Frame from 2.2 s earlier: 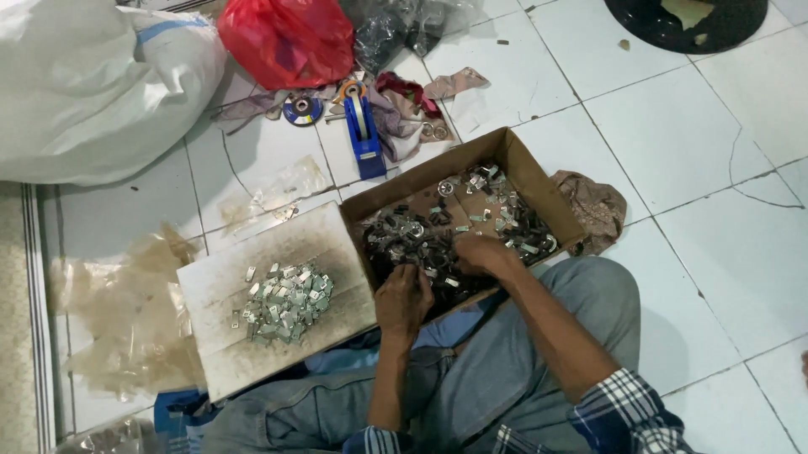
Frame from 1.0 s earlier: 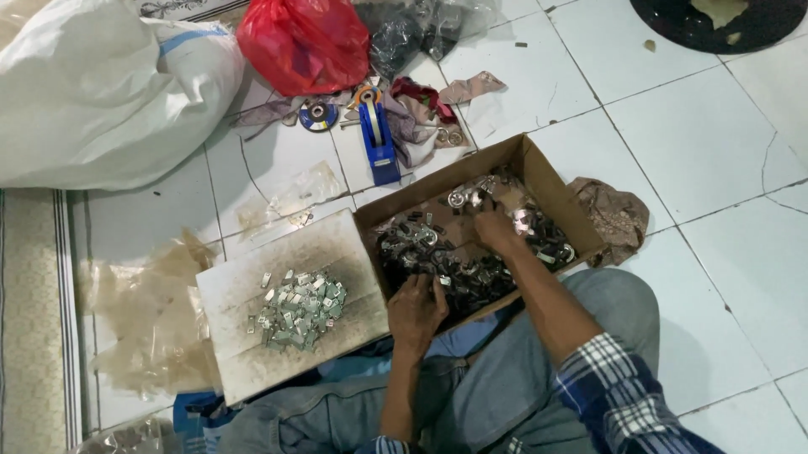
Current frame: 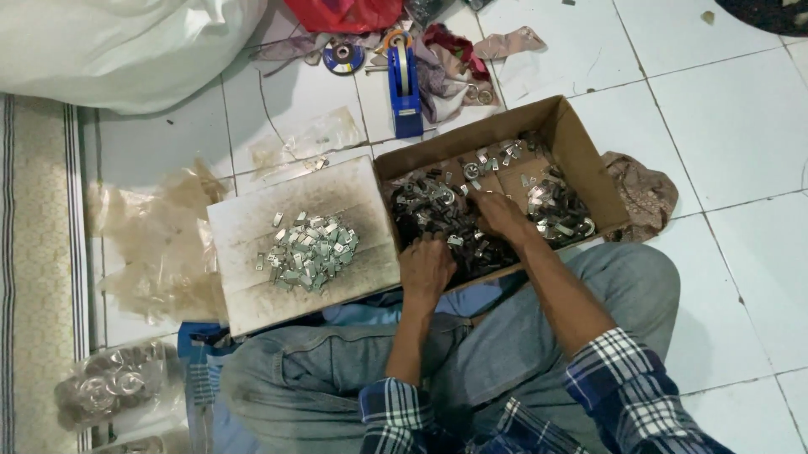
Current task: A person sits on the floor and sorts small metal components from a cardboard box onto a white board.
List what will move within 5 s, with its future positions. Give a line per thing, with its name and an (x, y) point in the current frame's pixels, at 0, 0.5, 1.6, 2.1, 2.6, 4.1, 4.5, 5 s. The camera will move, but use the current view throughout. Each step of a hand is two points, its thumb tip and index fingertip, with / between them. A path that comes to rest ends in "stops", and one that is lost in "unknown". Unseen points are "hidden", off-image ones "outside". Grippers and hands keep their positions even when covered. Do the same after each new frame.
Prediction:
handful of small silver metal plates: hidden hidden (440, 230) (452, 226) (457, 224) (456, 228) (457, 234) (461, 232)
left hand: (453, 261)/(439, 237) (438, 251)/(435, 237) (436, 226)/(437, 224) (450, 230)/(440, 222) (447, 220)/(443, 215) (455, 235)/(460, 217) (455, 253)/(456, 231) (471, 250)/(463, 224)
right hand: (480, 215)/(470, 189) (481, 224)/(484, 205) (468, 234)/(465, 219) (474, 219)/(472, 212) (471, 199)/(471, 208) (515, 202)/(518, 193) (496, 219)/(509, 202) (503, 217)/(503, 206)

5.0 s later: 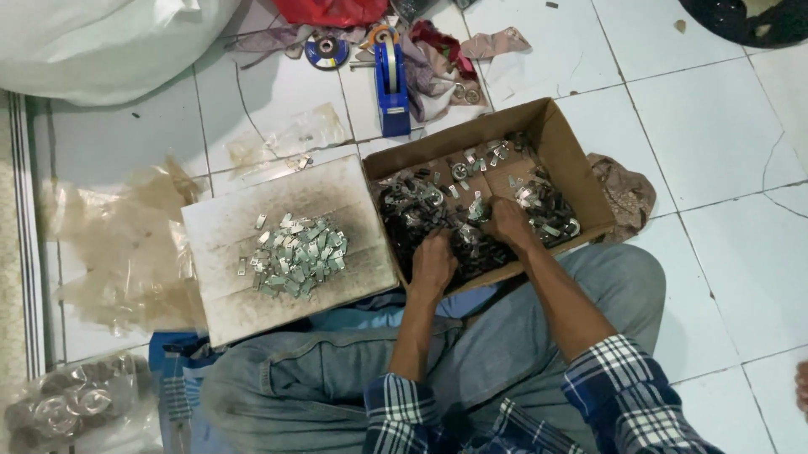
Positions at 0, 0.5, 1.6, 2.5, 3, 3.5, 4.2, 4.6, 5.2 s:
handful of small silver metal plates: (447, 236) (441, 238) (454, 237) (448, 233) (448, 238) (454, 233) (308, 241) hidden hidden
left hand: (457, 253)/(449, 227) (442, 238)/(443, 230) (441, 229)/(440, 221) (442, 236)/(441, 220) (440, 224)/(442, 219) (444, 234)/(441, 218) (303, 255)/(287, 227) (288, 254)/(245, 253) (440, 232)/(451, 207)
right hand: (489, 220)/(489, 209) (479, 225)/(476, 212) (468, 235)/(453, 213) (469, 228)/(460, 209) (466, 216)/(462, 208) (471, 224)/(464, 206) (330, 233)/(310, 211) (314, 252)/(317, 215) (503, 197)/(501, 188)

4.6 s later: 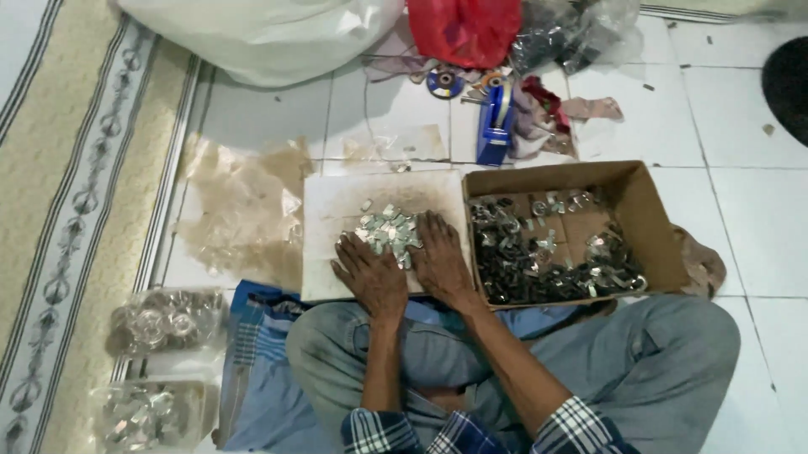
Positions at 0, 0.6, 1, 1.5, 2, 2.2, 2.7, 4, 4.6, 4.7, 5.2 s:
handful of small silver metal plates: hidden hidden hidden hidden hidden hidden hidden (519, 263) (530, 244) (532, 243) (545, 253)
left hand: (388, 242)/(353, 231) (517, 257)/(532, 237) (525, 276)/(536, 241) (526, 275)/(530, 248) (528, 275)/(531, 256) (535, 271)/(538, 256) (541, 266)/(539, 250) (514, 231)/(520, 234) (508, 234)/(523, 233) (514, 235)/(527, 231) (541, 246)/(538, 231)
right hand: (407, 246)/(418, 215) (566, 247)/(565, 239) (537, 255)/(546, 236) (551, 248)/(549, 245) (543, 233)/(546, 222) (545, 232)/(546, 225) (541, 231)/(542, 237) (538, 237)/(540, 232) (542, 245)/(541, 230) (542, 250)/(543, 230) (551, 233)/(549, 217)

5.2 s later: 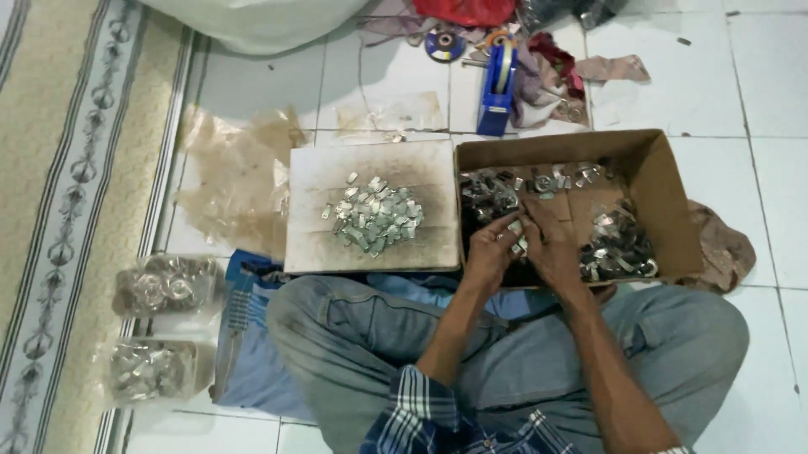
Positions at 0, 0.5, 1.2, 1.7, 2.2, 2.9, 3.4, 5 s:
handful of small silver metal plates: (518, 237) (390, 207) hidden hidden hidden hidden hidden hidden
left hand: (517, 229)/(517, 213) (383, 220)/(378, 191) (407, 222)/(374, 198) (521, 267)/(528, 236) (512, 270)/(523, 237) (519, 280)/(525, 240) (519, 279)/(525, 238) (514, 271)/(522, 237)
right hand: (519, 217)/(519, 199) (399, 216)/(392, 187) (429, 225)/(435, 190) (569, 214)/(570, 199) (562, 202)/(564, 183) (588, 202)/(587, 196) (545, 201)/(542, 197) (551, 215)/(553, 217)

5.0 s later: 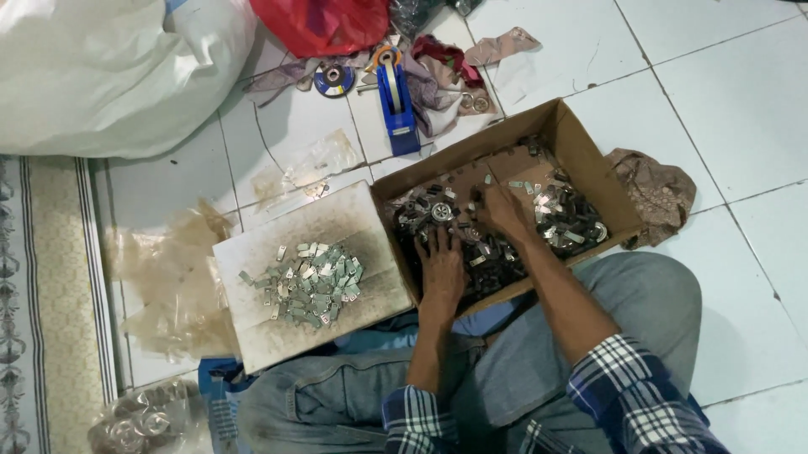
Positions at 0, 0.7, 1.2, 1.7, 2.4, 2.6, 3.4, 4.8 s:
left hand: (460, 271)/(456, 235) (454, 260)/(451, 231) (459, 265)/(454, 232) (460, 266)/(456, 233) (455, 254)/(455, 217) (459, 259)/(461, 220) (331, 293)/(297, 281) (471, 199)/(464, 186)
right hand: (480, 203)/(485, 202) (467, 190)/(477, 186) (499, 179)/(504, 189) (511, 192)/(518, 193) (471, 231)/(462, 226) (477, 237)/(468, 227) (361, 264)/(350, 252) (492, 186)/(485, 168)

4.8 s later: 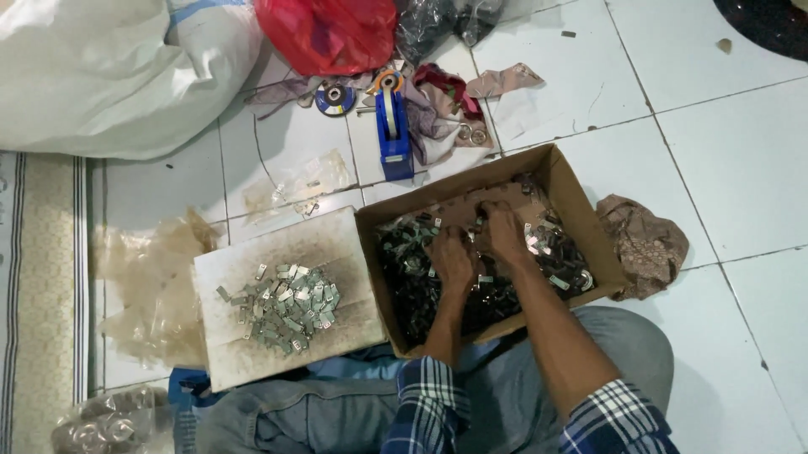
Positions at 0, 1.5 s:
left hand: (463, 236)/(457, 222) (389, 326)/(384, 316)
right hand: (486, 223)/(481, 204) (471, 256)/(483, 258)

